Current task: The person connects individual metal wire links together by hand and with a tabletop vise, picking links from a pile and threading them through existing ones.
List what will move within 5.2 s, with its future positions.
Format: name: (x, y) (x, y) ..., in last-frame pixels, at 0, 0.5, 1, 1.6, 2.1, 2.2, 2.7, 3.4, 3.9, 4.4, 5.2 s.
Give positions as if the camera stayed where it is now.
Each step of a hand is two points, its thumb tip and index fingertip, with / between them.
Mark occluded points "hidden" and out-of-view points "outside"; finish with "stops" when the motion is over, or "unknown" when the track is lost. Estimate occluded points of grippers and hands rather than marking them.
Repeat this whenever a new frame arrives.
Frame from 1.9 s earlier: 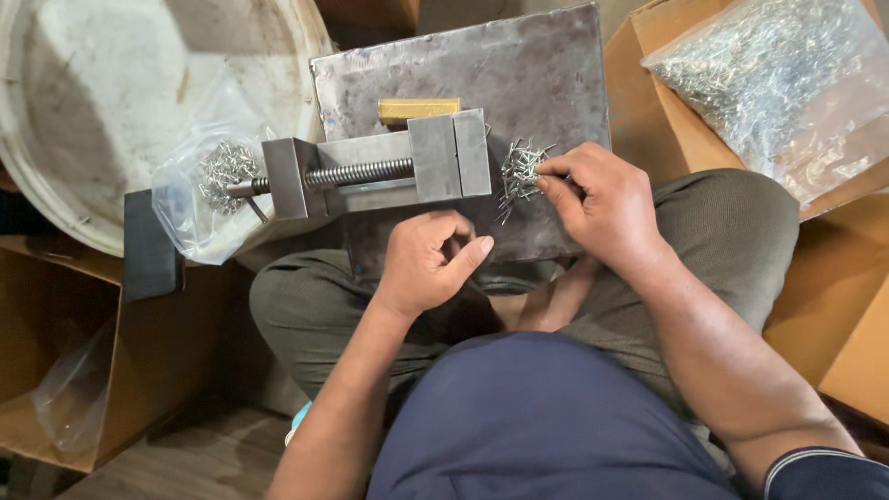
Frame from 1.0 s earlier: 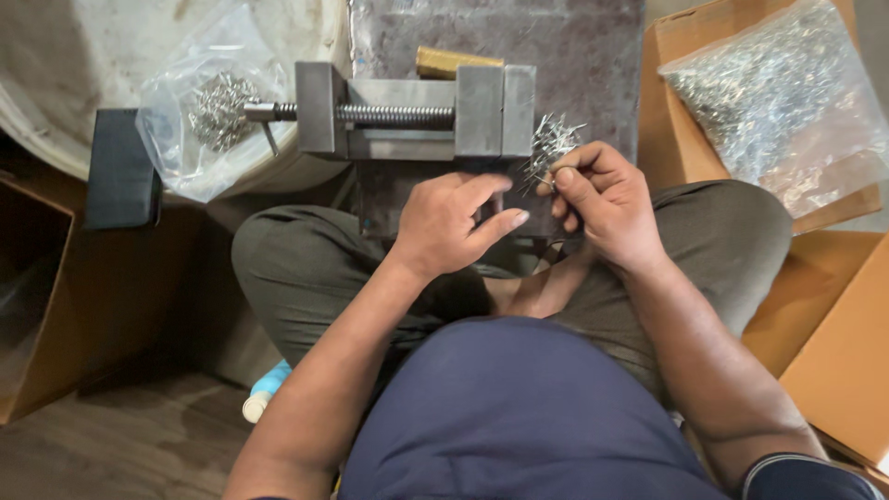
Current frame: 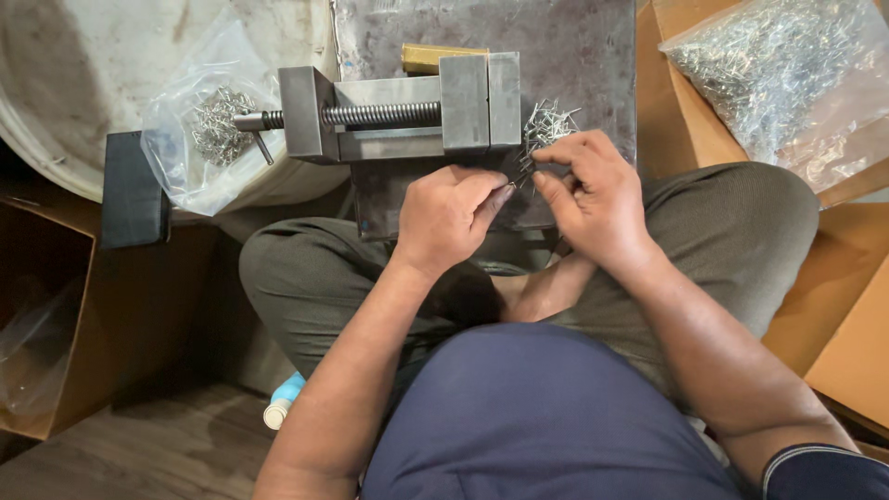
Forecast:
small metal wire link: (517, 182) (510, 185) (509, 101) (479, 72) (480, 86) stops
left hand: (507, 190)/(502, 181) (507, 197)/(500, 189) (520, 203)/(504, 159) (512, 192)/(497, 163) (494, 181)/(490, 164) (492, 179)/(489, 162) (501, 186)/(494, 165) (496, 188)/(491, 171) (497, 192)/(492, 172) (495, 190)/(489, 174) (512, 200)/(496, 206)
right hand: (542, 177)/(542, 159) (525, 194)/(527, 184) (543, 106)/(543, 93) (523, 83)/(515, 59) (554, 188)/(554, 173) (546, 188)/(543, 172) (541, 201)/(543, 187) (548, 196)/(544, 177) (534, 195)/(537, 187) (528, 234)/(530, 212) (533, 210)/(533, 198)

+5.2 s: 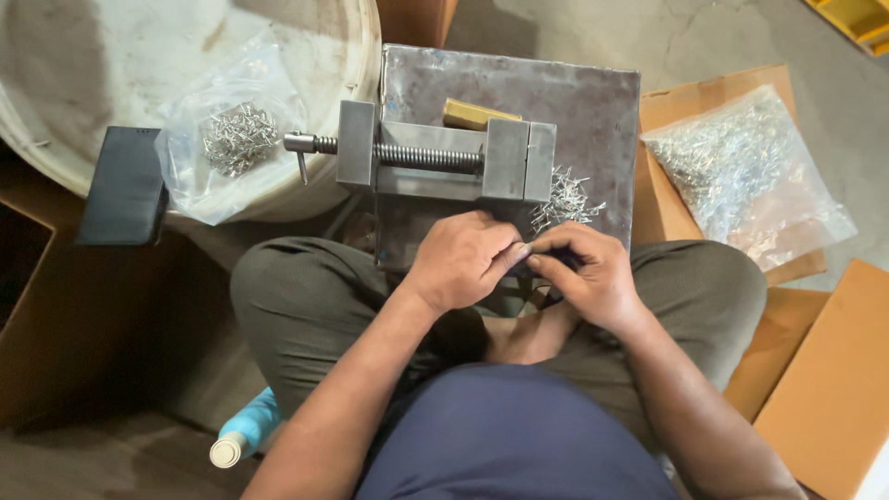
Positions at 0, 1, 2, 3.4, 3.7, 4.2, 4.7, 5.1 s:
small metal wire link: (529, 249) (533, 139) (534, 159) stops
small metal wire link: hidden hidden (573, 231) (546, 160) (544, 160) (544, 152) (535, 151) (535, 151)
left hand: (525, 249)/(507, 252) (521, 243)/(516, 217) (522, 258)/(514, 237) (534, 264)/(528, 240) (530, 258)/(526, 236) (530, 255)/(526, 232) (522, 253)/(517, 234) (524, 254)/(518, 238)
right hand: (535, 260)/(537, 250) (544, 149)/(542, 136) (582, 236)/(589, 231) (554, 166)/(558, 135) (552, 164)/(554, 135) (551, 158)/(548, 127) (602, 184)/(606, 167) (588, 234)/(594, 223)

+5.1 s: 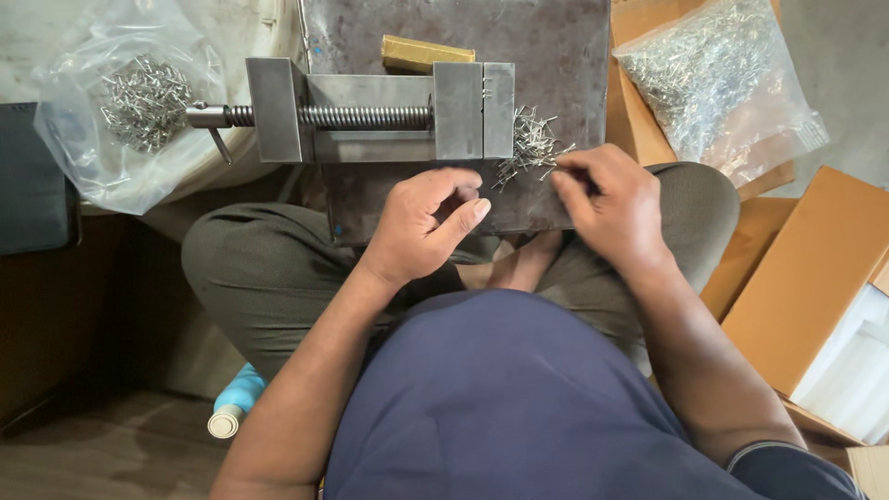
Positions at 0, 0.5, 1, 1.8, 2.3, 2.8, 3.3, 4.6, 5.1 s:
small metal wire link: hidden (540, 167) (494, 197) (501, 82) (496, 86) (489, 91) stops
small metal wire link: hidden hidden hidden hidden hidden hidden (500, 186) (498, 203) (530, 176)
left hand: (484, 206)/(477, 187) (488, 208)/(484, 185) (494, 208)/(488, 194) (493, 208)/(488, 187) (489, 206)/(486, 183) (481, 198)/(477, 180) (484, 199)/(480, 180) (493, 207)/(488, 203) (487, 202)/(485, 179)
right hand: (557, 174)/(564, 162) (546, 172)/(551, 164) (507, 175)/(499, 180) (522, 82)/(527, 70) (513, 90)/(514, 74) (549, 173)/(549, 162) (503, 194)/(506, 181) (507, 177)/(501, 187) (536, 174)/(541, 161)

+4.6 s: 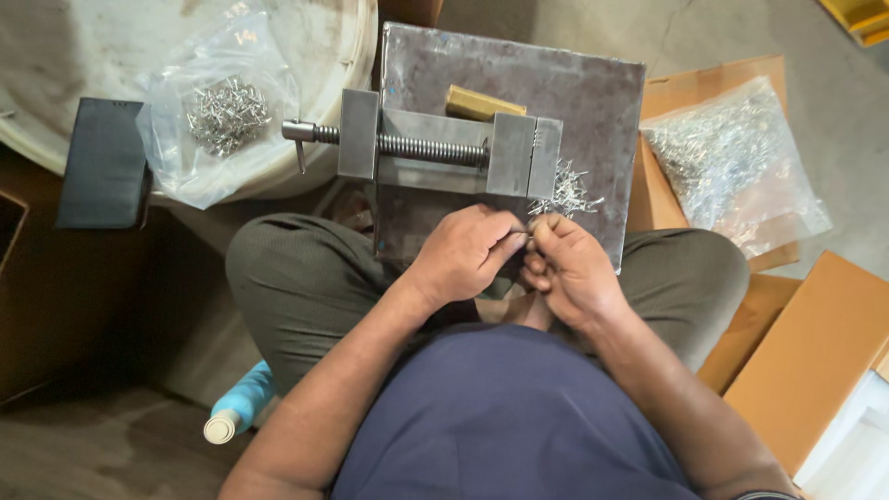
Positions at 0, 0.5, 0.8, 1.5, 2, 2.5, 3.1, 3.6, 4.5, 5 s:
small metal wire link: (529, 233) (564, 211) (548, 137) (538, 134) stops
small metal wire link: hidden hidden hidden hidden hidden (534, 215) (553, 222) (530, 229) (554, 129) (551, 130)
left hand: (522, 239)/(516, 236) (518, 234)/(516, 215) (518, 235)/(515, 216) (519, 235)/(515, 217) (509, 232)/(508, 218) (513, 234)/(510, 219) (519, 243)/(519, 218) (525, 239)/(518, 237) (526, 244)/(524, 226) (528, 244)/(525, 225)
right hand: (537, 214)/(530, 222) (564, 213)/(570, 203) (561, 143)/(566, 135) (564, 148)/(566, 133) (555, 232)/(558, 221) (540, 228)/(544, 217) (572, 218)/(566, 223) (538, 238)/(540, 225) (565, 135)/(569, 126) (562, 139)/(563, 127)

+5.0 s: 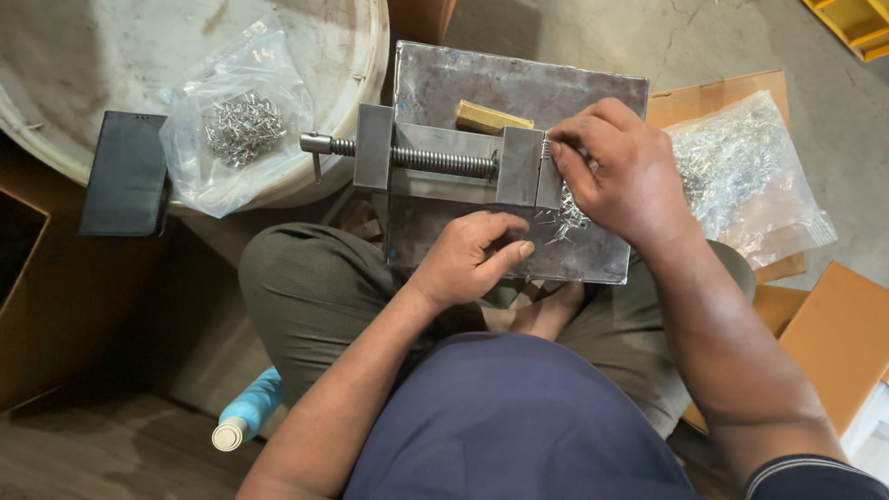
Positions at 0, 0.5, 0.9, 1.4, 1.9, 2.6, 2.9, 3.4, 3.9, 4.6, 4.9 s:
small metal wire link: hidden hidden hidden (560, 222) (547, 226) (533, 226) (531, 228) (533, 232) (530, 236) (529, 238) (527, 244)
left hand: (528, 249)/(524, 231) (514, 245)/(513, 231) (518, 247)/(516, 232) (521, 252)/(517, 231) (536, 263)/(530, 217) (527, 242)/(528, 231) (526, 243)/(523, 237) (529, 247)/(527, 233) (526, 246)/(524, 237) (523, 245)/(517, 243) (524, 251)/(517, 252)
right hand: (558, 146)/(558, 135) (576, 241)/(577, 232) (557, 242)/(557, 234) (563, 227)/(565, 220) (548, 220)/(550, 215) (539, 228)/(540, 226) (539, 232)/(543, 230) (538, 228)/(537, 227) (535, 231)/(534, 230) (529, 239)/(529, 217) (523, 246)/(527, 230)

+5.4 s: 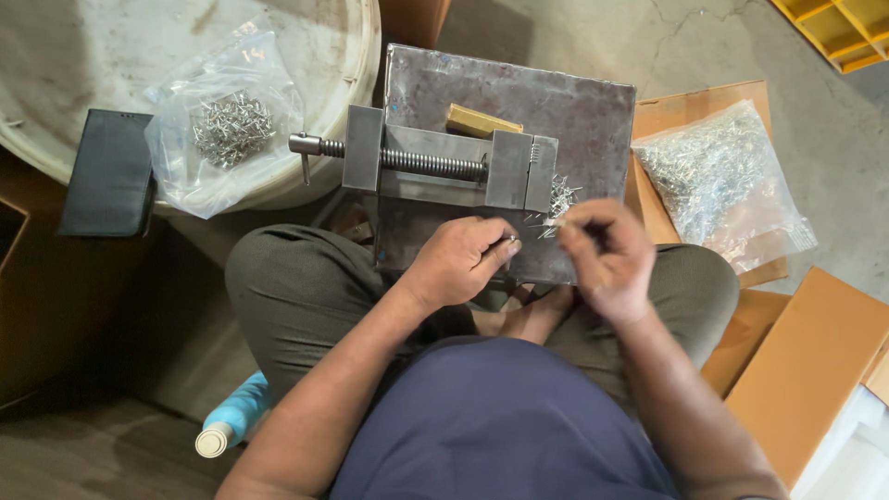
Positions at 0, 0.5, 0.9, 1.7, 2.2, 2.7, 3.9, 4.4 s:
small metal wire link: (553, 222) (537, 166) stops
small metal wire link: (514, 239) (515, 240) (513, 239) (524, 248) (523, 250) (521, 243) (535, 169) (533, 169)
right hand: (561, 226)/(567, 219) (548, 171)/(552, 163) (556, 171)/(558, 160) (529, 253)/(534, 249) (538, 237)/(542, 232) (529, 248)/(531, 239) (548, 170)/(548, 159) (546, 217)/(551, 208)

